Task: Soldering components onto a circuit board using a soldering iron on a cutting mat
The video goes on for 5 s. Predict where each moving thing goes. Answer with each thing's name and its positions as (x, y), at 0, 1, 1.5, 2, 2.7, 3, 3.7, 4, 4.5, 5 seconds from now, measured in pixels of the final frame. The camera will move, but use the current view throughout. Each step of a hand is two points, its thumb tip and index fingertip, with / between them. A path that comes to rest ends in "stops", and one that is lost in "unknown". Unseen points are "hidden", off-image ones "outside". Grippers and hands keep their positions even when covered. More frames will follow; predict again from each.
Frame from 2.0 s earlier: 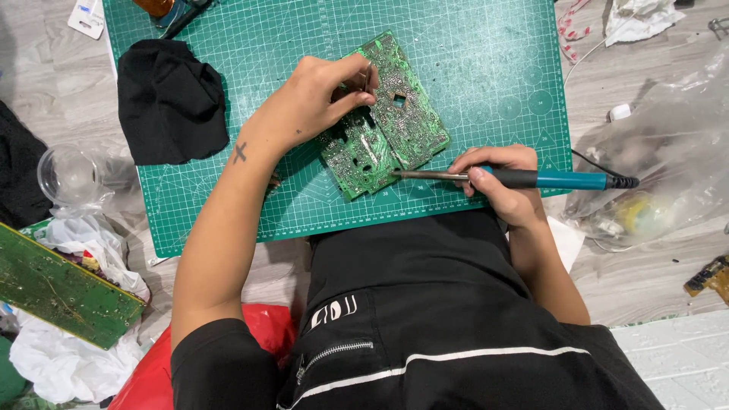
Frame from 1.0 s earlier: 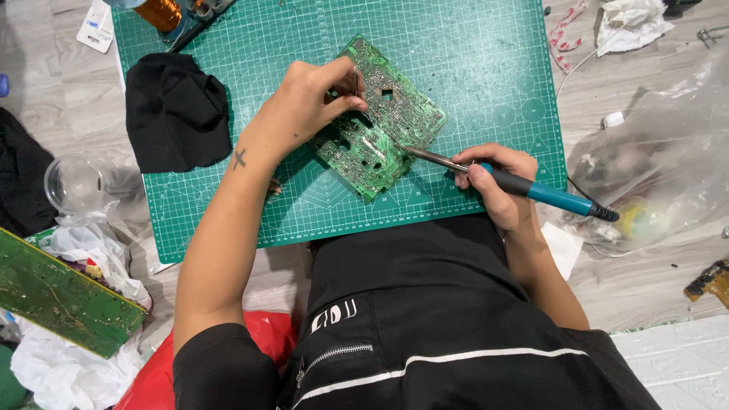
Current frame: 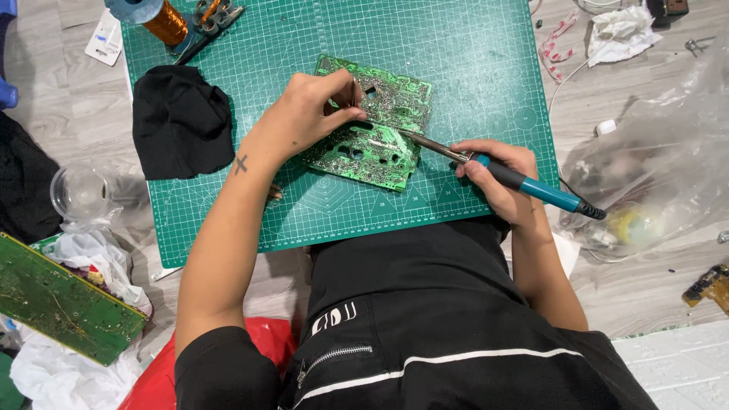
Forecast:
teal and black soldering iron: (505, 175) (527, 179) (527, 180) (531, 177) (523, 177) (521, 180) (519, 173) stops
right hand: (467, 161)/(454, 149) (484, 159)/(468, 158) (482, 166)/(469, 167) (490, 164)/(472, 164) (480, 161)/(465, 162) (477, 165)/(464, 161) (480, 154)/(466, 152) stops

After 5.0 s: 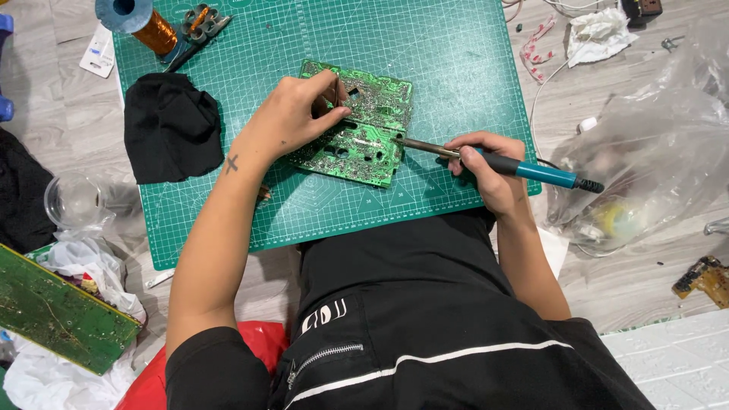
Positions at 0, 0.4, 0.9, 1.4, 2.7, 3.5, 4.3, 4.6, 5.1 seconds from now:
teal and black soldering iron: (500, 164) (496, 165) (491, 167) (488, 166) (487, 168) stops
right hand: (460, 146)/(447, 146) (456, 149)/(444, 146) (451, 152)/(441, 147) (449, 152)/(439, 146) (446, 157)/(436, 151) (444, 153)/(435, 145) (445, 152)/(433, 144) stops

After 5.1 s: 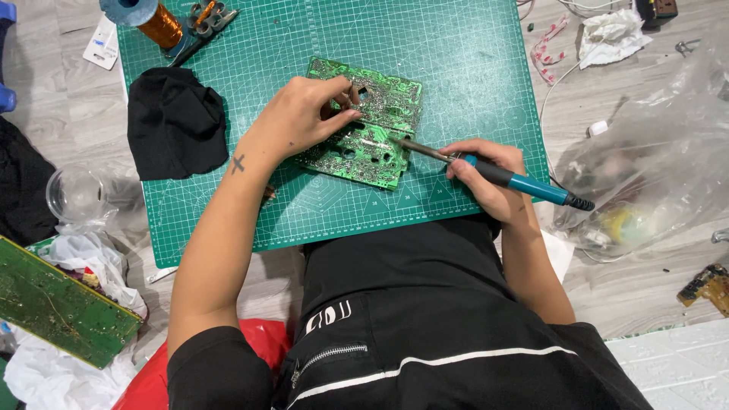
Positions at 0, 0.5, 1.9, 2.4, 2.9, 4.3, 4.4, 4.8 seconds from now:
right hand: (452, 158)/(441, 154) (450, 162)/(441, 151) (444, 170)/(435, 156) (447, 166)/(439, 153) (445, 166)/(437, 153) (441, 169)/(434, 150) stops

